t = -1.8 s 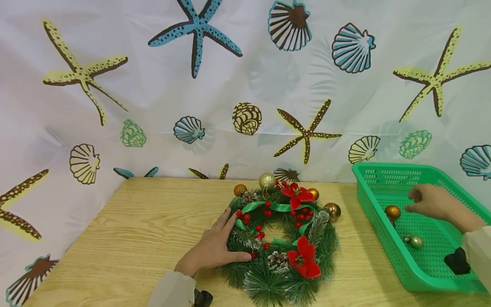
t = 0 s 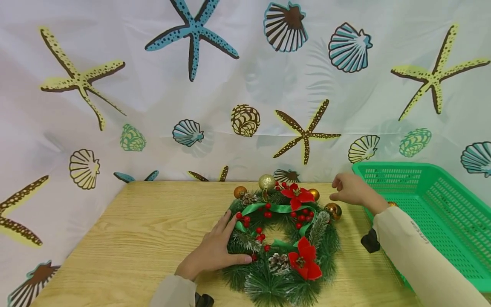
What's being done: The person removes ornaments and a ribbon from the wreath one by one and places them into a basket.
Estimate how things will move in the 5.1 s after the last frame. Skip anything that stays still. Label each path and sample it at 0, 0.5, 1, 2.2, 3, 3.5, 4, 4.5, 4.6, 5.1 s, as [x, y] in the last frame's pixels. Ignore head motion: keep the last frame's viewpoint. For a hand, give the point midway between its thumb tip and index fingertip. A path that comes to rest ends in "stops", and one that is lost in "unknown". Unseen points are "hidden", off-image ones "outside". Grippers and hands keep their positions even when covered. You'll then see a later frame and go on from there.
large shiny bronze ball ornament: [333, 211] [333, 211] [332, 210] [333, 206] [330, 197] [331, 194] [333, 190] [341, 187] [343, 186] [358, 182]
right hand: [309, 189] [307, 197] [308, 200] [309, 202] [305, 195] [306, 191] [308, 188] [314, 187] [316, 186] [328, 182]

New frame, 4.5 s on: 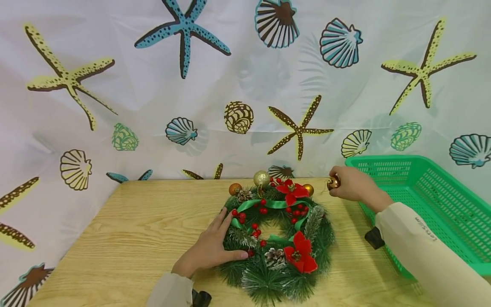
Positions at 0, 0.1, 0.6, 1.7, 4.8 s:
large shiny bronze ball ornament: [334, 182] [336, 181] [351, 177] [388, 178] [399, 217]
right hand: [308, 182] [310, 182] [322, 177] [355, 179] unknown

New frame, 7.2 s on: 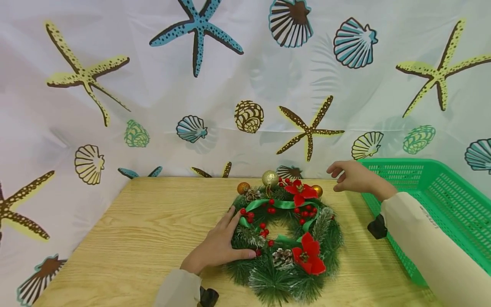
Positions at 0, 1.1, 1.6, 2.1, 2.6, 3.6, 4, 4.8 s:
pale gold glitter ball ornament: [270, 179] [270, 179] [270, 179] [271, 179] [275, 177] [348, 175] [390, 177] [416, 193]
right hand: [308, 178] [288, 173] [267, 172] [253, 176] [256, 175] [320, 172] [357, 174] [380, 188]

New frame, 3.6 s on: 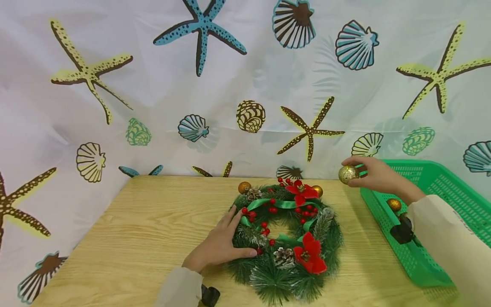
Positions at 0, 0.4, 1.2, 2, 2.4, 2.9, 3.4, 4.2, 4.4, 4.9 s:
pale gold glitter ball ornament: [348, 175] [390, 177] [415, 193] [387, 202] stops
right hand: [321, 172] [356, 174] [379, 188] [372, 187] [359, 180] [340, 171] [319, 169] [298, 183] stops

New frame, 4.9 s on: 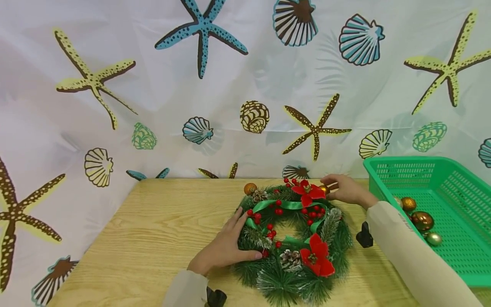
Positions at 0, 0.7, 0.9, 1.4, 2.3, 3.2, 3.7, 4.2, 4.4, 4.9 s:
small smooth orange-gold ball ornament: [325, 190] [329, 192] [331, 192] [334, 190] [359, 181] [411, 186] [418, 196] [402, 199] stops
right hand: [302, 185] [301, 191] [301, 192] [306, 189] [325, 181] [370, 182] [380, 190] [380, 190] [379, 188] [360, 172]

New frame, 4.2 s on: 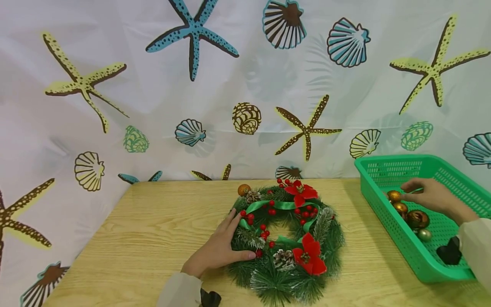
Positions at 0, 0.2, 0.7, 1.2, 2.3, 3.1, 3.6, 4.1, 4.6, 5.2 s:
small orange glitter ball ornament: [244, 190] [244, 190] [244, 190] [244, 190] [244, 190] [244, 191] [246, 188] [257, 183] [267, 180] [318, 173]
right hand: [370, 188] [370, 187] [351, 171] [313, 162] [243, 170] [230, 184] [230, 183] [240, 180] [250, 175] [296, 167]

